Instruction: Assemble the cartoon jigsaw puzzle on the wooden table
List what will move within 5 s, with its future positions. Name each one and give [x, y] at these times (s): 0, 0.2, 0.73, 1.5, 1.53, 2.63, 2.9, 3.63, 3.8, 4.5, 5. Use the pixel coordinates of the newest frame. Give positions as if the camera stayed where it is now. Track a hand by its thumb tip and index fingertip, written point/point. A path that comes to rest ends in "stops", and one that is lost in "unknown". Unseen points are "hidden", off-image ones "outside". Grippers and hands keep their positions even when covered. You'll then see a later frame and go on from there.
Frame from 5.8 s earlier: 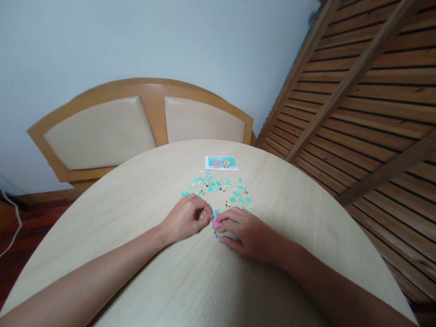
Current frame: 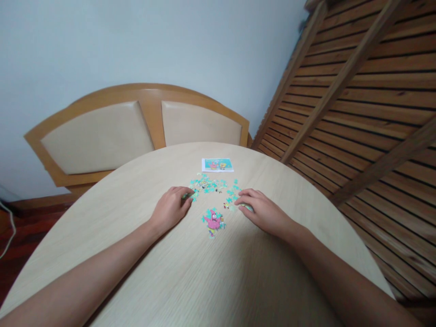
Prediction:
yellow and white puzzle piece: hidden hidden hidden [241, 205] [241, 205] [237, 212] [240, 214] stops
turquoise puzzle piece: hidden hidden hidden hidden hidden hidden hidden hidden hidden [218, 182] [221, 194]
left hand: [190, 199]/[194, 195] [190, 199]/[194, 195] [191, 199]/[193, 194] [206, 224]/[216, 222] [206, 224]/[216, 222] [206, 225]/[215, 222] [206, 225]/[214, 224] [202, 208]/[206, 198] [205, 219]/[215, 210] [206, 224]/[216, 220] [205, 224]/[216, 221]
right hand: [241, 207]/[235, 206] [241, 207]/[236, 206] [242, 207]/[240, 203] [242, 206]/[240, 205] [242, 206]/[239, 205] [241, 209]/[235, 210] [243, 210]/[236, 211] [231, 196]/[227, 194] [225, 184]/[222, 183] [218, 185]/[218, 184] [221, 191]/[218, 191]

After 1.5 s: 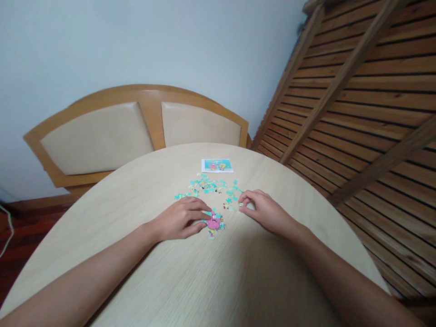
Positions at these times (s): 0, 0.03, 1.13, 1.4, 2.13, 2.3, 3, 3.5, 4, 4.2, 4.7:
assembled puzzle section with pink character: [214, 223] [214, 223] [215, 224] [215, 224] [214, 224] [214, 224] [214, 224] [215, 225] [219, 234] stops
yellow and white puzzle piece: [240, 205] [240, 205] [237, 212] [239, 214] stops
turquoise puzzle piece: hidden hidden hidden hidden hidden hidden [218, 183] [221, 194] [225, 213] [224, 219] [224, 221]
left hand: [206, 224]/[216, 222] [206, 225]/[216, 222] [205, 225]/[215, 223] [206, 225]/[214, 224] [202, 208]/[206, 199] [205, 220]/[215, 211] [206, 224]/[216, 220] [205, 225]/[215, 221] [212, 231]/[220, 228] stops
right hand: [241, 207]/[239, 205] [241, 206]/[239, 205] [240, 209]/[234, 210] [242, 211]/[236, 211] [230, 197]/[226, 194] [225, 184]/[222, 184] [218, 185]/[217, 184] [220, 191]/[218, 191] [226, 207]/[221, 205] [224, 211]/[218, 212] [226, 215]/[218, 215]

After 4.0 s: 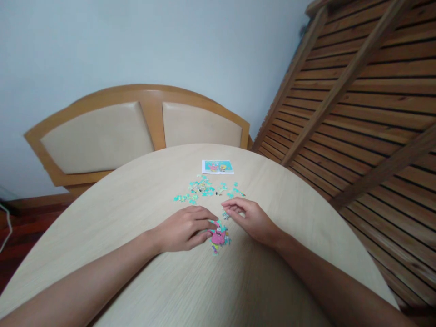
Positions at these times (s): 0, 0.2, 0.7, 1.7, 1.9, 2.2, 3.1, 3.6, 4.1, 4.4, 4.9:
turquoise puzzle piece: [225, 215] [224, 221] [224, 224] [223, 225] [223, 225] [223, 225] [222, 226] [223, 228] hidden hidden hidden
left hand: [211, 235]/[220, 231] [211, 236]/[220, 233] [211, 236]/[220, 234] [211, 236]/[220, 233] [211, 236]/[220, 233] [211, 236]/[220, 233] [211, 237]/[220, 233] [211, 236]/[220, 233] [212, 237]/[220, 232] [211, 232]/[216, 230] [196, 204]/[200, 198]
right hand: [226, 210]/[221, 208] [224, 214]/[218, 214] [226, 218]/[218, 217] [227, 221]/[220, 218] [228, 222]/[220, 214] [228, 223]/[219, 217] [225, 227]/[221, 225] [225, 227]/[222, 230] [222, 238]/[223, 231] [224, 249]/[219, 227] [224, 246]/[220, 228]

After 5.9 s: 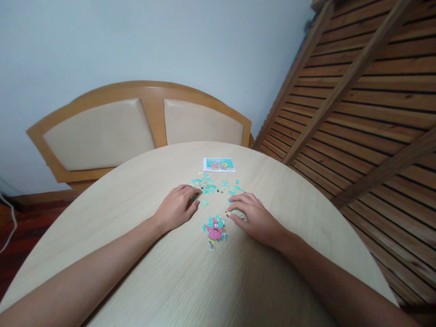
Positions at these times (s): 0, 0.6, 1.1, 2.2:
left hand: [198, 201]/[203, 193] [211, 233]/[221, 229] [208, 216]/[214, 213] [203, 204]/[207, 196]
right hand: [231, 215]/[227, 213] [232, 218]/[232, 216] [231, 216]/[229, 208] [229, 202]/[228, 192]

